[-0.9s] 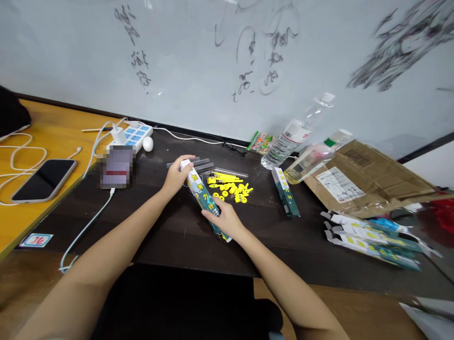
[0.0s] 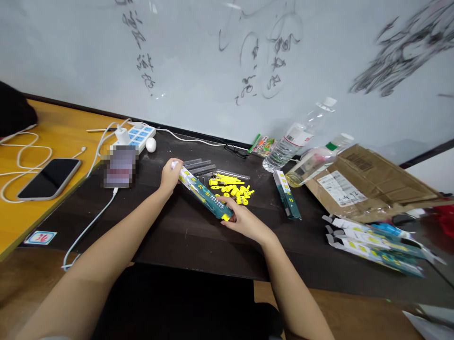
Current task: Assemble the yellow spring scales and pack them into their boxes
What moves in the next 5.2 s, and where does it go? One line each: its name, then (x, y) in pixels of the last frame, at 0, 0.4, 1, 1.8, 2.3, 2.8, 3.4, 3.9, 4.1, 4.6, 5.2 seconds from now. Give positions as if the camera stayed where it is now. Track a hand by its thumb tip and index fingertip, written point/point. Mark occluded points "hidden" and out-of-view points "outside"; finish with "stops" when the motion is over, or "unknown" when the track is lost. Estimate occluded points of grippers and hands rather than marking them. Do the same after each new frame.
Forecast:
long green and white box: (203, 193) (203, 195) (203, 195) (211, 189) (208, 188) (216, 185) (213, 188) (213, 188) (213, 187) (213, 184) (213, 181)
left hand: (181, 166)/(183, 164) (183, 167)/(184, 166) (186, 163)/(185, 171) (181, 168)/(183, 172) (179, 168)/(180, 172) (197, 167)/(190, 171) (184, 165)/(181, 172) (187, 169)/(185, 176) (187, 168)/(184, 176) (185, 167)/(182, 174) (185, 165)/(183, 171)
right hand: (224, 223)/(216, 200) (222, 225)/(216, 203) (221, 220)/(216, 202) (241, 194)/(238, 191) (236, 202)/(233, 194) (249, 197)/(248, 193) (243, 192)/(241, 194) (247, 192)/(241, 190) (247, 193)/(245, 186) (246, 194)/(251, 188) (248, 193)/(253, 188)

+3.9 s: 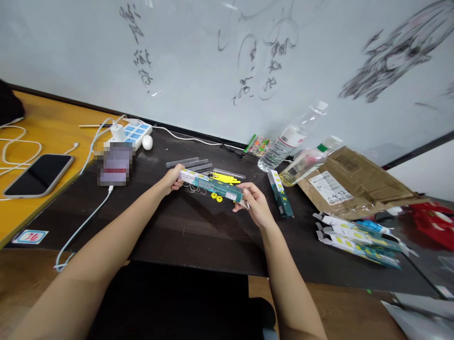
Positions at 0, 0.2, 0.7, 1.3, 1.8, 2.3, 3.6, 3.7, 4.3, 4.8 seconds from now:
long green and white box: (211, 186) (211, 185) (210, 182) (211, 179) (213, 180) (214, 178) (211, 175) (211, 174) (199, 178) (195, 182)
left hand: (184, 167)/(182, 174) (184, 167)/(181, 174) (182, 166)/(179, 172) (183, 164)/(181, 169) (183, 162)/(182, 167) (183, 162)/(183, 167) (178, 159)/(180, 164) (176, 158)/(180, 163) (183, 155)/(179, 149) (186, 154)/(182, 146)
right hand: (244, 190)/(238, 188) (244, 191)/(242, 184) (243, 192)/(248, 186) (245, 191)/(250, 186) (251, 189)/(253, 187) (253, 187)/(257, 184) (247, 186)/(250, 182) (247, 185)/(243, 183) (217, 211)/(219, 198) (212, 215)/(208, 199)

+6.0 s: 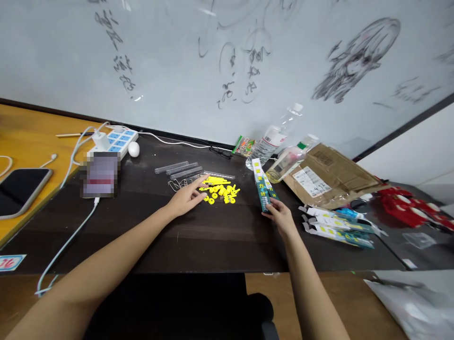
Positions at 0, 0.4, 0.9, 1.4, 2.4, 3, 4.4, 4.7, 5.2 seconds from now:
long green and white box: (262, 185) (254, 188) (260, 186) (264, 189) stops
yellow plastic rod: hidden hidden hidden hidden hidden hidden (217, 181) (211, 191) (211, 192)
left hand: (205, 195)/(208, 174) (206, 198)/(210, 179) (206, 198)/(211, 182) (189, 181)/(193, 179) (193, 187)/(196, 187) (198, 191)/(201, 190) (198, 191)/(202, 189) (206, 196)/(209, 190) (205, 197)/(206, 196)
right hand: (266, 204)/(270, 200) (268, 202)/(268, 204) (262, 199)/(266, 198) (228, 185)/(229, 182) (233, 185)/(231, 186) (228, 182)/(227, 183) (227, 181)/(225, 181) (208, 194)/(208, 194) (221, 191)/(220, 192)

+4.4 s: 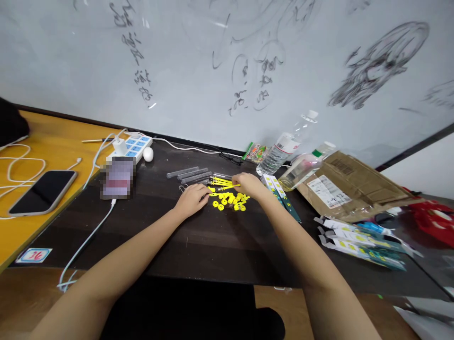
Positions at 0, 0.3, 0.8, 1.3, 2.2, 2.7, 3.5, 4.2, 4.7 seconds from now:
yellow plastic rod: (227, 187) (220, 197) (221, 197) (218, 197) (214, 206) (213, 205) (218, 206) (220, 204) (213, 192)
left hand: (208, 196)/(212, 194) (215, 201)/(218, 196) (214, 203)/(215, 202) (213, 201)/(213, 201) (216, 208)/(216, 209) (211, 208)/(214, 208) (216, 210)/(220, 203) (219, 206)/(218, 211) (216, 196)/(213, 199)
right hand: (237, 187)/(234, 187) (218, 200)/(218, 199) (231, 197)/(230, 198) (222, 210)/(222, 206) (221, 210)/(222, 205) (222, 207)/(223, 202) (217, 209)/(222, 211) (224, 201)/(226, 208) (223, 201)/(223, 208)

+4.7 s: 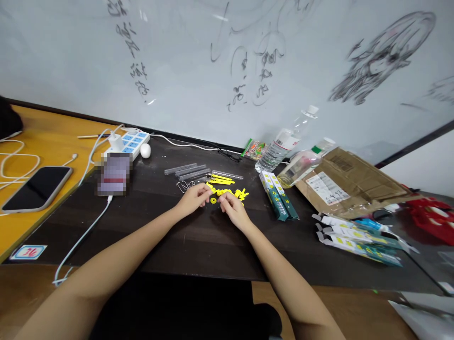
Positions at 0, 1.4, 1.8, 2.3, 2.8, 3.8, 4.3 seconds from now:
yellow plastic rod: (211, 189) (181, 183) (183, 180) (189, 179) (191, 181) (211, 203) (209, 202)
small metal wire hook: hidden hidden hidden (201, 191) (205, 193) (219, 206) (217, 205)
left hand: (214, 193)/(211, 195) (183, 171)/(184, 177) (184, 170)/(185, 173) (190, 176)/(191, 179) (197, 180)/(198, 183) (217, 210)/(213, 214) (215, 205)/(211, 212)
right hand: (221, 198)/(221, 205) (203, 188)/(202, 189) (205, 190)/(203, 192) (206, 195)/(205, 195) (211, 201)/(211, 199) (218, 206)/(222, 208) (218, 207)/(218, 210)

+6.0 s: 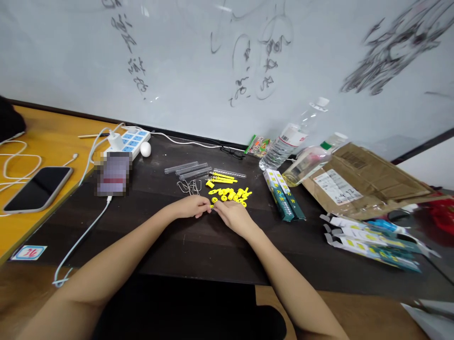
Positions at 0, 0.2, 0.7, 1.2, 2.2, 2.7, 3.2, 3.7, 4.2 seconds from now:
yellow plastic rod: (211, 207) (211, 207) (212, 205) (215, 202) (214, 203) (215, 200) (215, 199) (216, 202) (214, 192)
small metal wire hook: hidden hidden hidden hidden hidden hidden (218, 202) (218, 211) (216, 209)
left hand: (210, 207)/(209, 215) (211, 208)/(208, 216) (213, 208)/(211, 211) (214, 205)/(214, 207) (212, 206)/(211, 208) (213, 205)/(212, 206) (215, 201)/(222, 197) (219, 204)/(223, 190) (201, 174)/(204, 172)
right hand: (215, 209)/(216, 212) (216, 209)/(216, 211) (217, 207)/(217, 210) (220, 203)/(220, 206) (218, 206)/(218, 207) (219, 204)/(220, 207) (219, 202)/(222, 206) (218, 208)/(220, 208) (220, 200)/(226, 206)

